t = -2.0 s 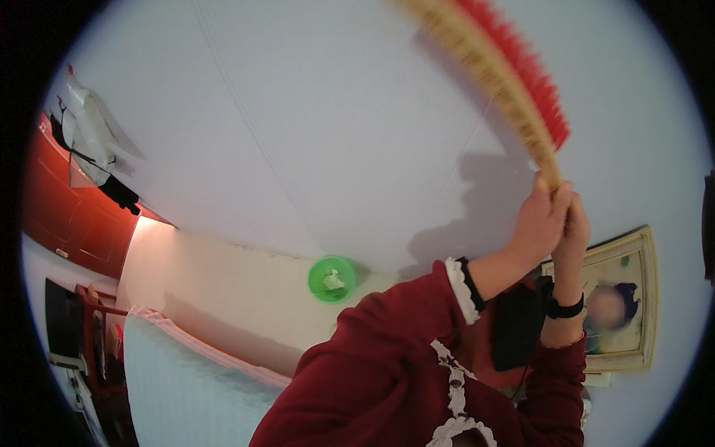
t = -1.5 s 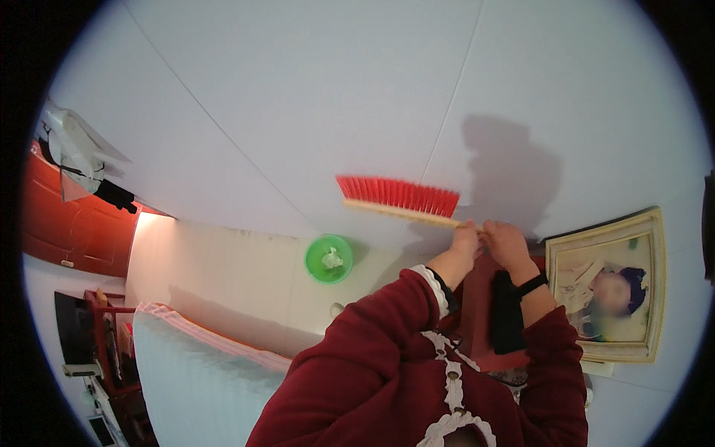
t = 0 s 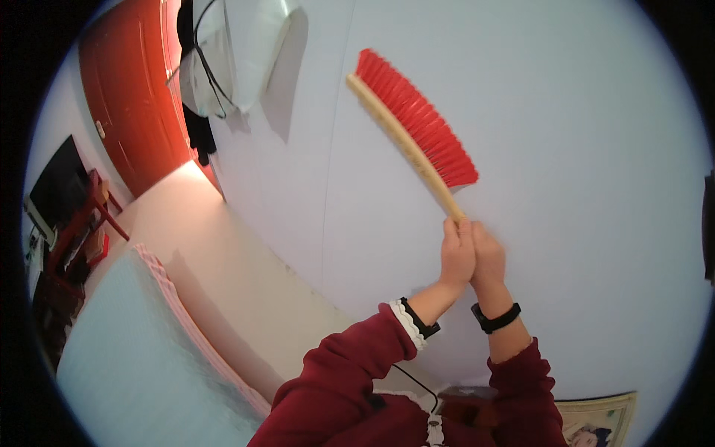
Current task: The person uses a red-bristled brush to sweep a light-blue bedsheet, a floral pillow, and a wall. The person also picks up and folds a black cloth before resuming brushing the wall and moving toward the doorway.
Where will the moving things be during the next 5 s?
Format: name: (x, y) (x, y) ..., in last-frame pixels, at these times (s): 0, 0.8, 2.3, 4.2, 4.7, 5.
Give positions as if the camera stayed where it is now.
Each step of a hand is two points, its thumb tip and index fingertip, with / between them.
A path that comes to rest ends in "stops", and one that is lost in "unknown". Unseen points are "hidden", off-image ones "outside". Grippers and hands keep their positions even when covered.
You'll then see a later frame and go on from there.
red-bristled wooden brush: (418, 143) (362, 288) outside (297, 236) (336, 266) (339, 231)
left hand: (465, 219)/(465, 217) (392, 308)/(399, 312) outside (320, 254)/(326, 259) (351, 281)/(359, 284) (366, 251)/(376, 256)
right hand: (465, 235)/(469, 233) (395, 315)/(399, 315) outside/(508, 6) (324, 262)/(327, 262) (358, 287)/(365, 292) (378, 270)/(387, 277)

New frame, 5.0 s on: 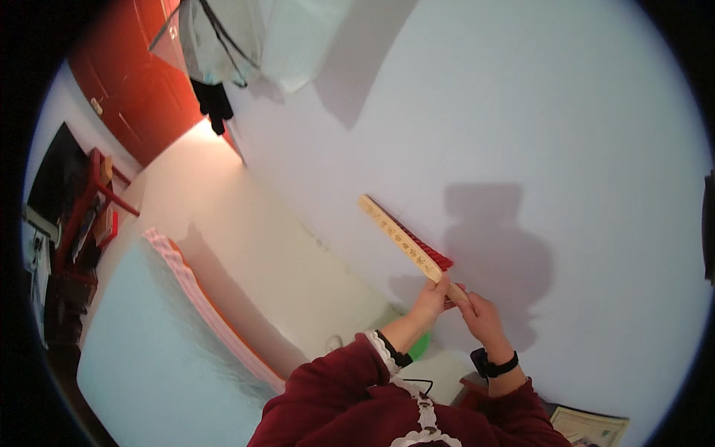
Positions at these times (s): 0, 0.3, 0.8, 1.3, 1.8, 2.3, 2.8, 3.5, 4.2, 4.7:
red-bristled wooden brush: (412, 245) (476, 197) (559, 144) (399, 187) (317, 95) (296, 150) (268, 124) (249, 89) (264, 163) (302, 214)
left hand: (445, 274)/(453, 279) (530, 270)/(526, 271) (571, 259)/(567, 254) (440, 240)/(444, 245) (358, 151)/(362, 158) (326, 179)/(335, 185) (295, 152)/(303, 157) (265, 125)/(263, 124) (281, 177)/(286, 186) (311, 219)/(320, 229)
right hand: (459, 302)/(467, 307) (532, 301)/(532, 300) (563, 283)/(571, 275) (453, 266)/(461, 263) (367, 177)/(377, 182) (328, 193)/(339, 195) (293, 160)/(299, 160) (263, 137)/(273, 138) (278, 189)/(284, 189) (319, 233)/(325, 232)

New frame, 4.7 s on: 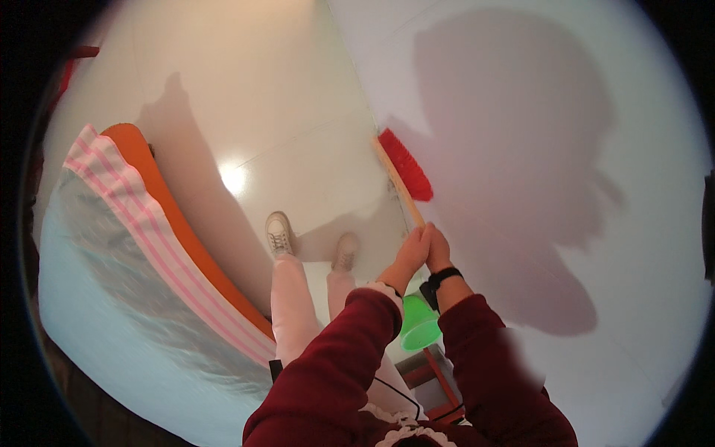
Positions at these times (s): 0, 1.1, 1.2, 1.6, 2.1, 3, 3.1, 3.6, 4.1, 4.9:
red-bristled wooden brush: (403, 177) (662, 339) (654, 350) (509, 353) (670, 333) hidden hidden hidden hidden hidden
left hand: (428, 226)/(424, 233) (600, 413)/(601, 390) (597, 414)/(601, 389) (534, 382)/(528, 376) (576, 400)/(564, 373) unknown
right hand: (417, 233)/(425, 234) (579, 413)/(585, 407) (580, 413)/(586, 407) (505, 386)/(505, 379) (595, 399)/(589, 388) unknown

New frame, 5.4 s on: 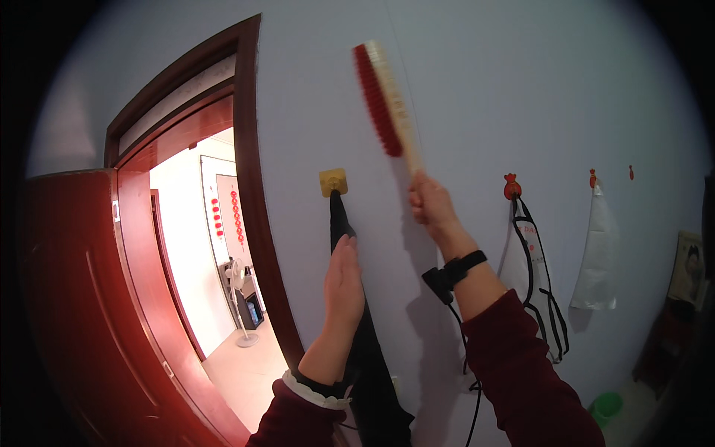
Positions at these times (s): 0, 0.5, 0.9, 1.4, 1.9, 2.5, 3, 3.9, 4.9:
red-bristled wooden brush: (389, 114) (392, 200) (452, 216) (411, 315) (423, 391) (455, 420) (396, 422) outside (270, 371)
left hand: (345, 247)/(344, 237) (403, 281)/(388, 272) (458, 305)/(448, 287) (453, 362)/(446, 359) (466, 409)/(462, 413) (471, 428)/(469, 428) (424, 414)/(420, 408) outside (274, 407)/(275, 402)
right hand: (417, 169)/(411, 187) (411, 285)/(411, 290) (449, 308)/(438, 302) (449, 378)/(447, 369) (470, 418)/(475, 417) (496, 446)/(500, 446) (461, 439)/(466, 443) outside (277, 424)/(277, 421)

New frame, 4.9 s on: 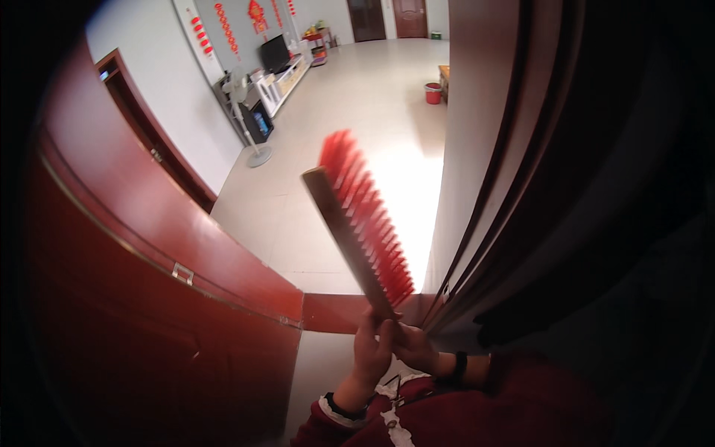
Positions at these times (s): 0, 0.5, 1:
red-bristled wooden brush: (363, 237) (449, 210) (480, 160)
left hand: (387, 321)/(385, 306) (429, 272)/(431, 274) (410, 265)/(433, 244)
right hand: (386, 340)/(382, 330) (405, 309)/(402, 305) (414, 283)/(423, 273)

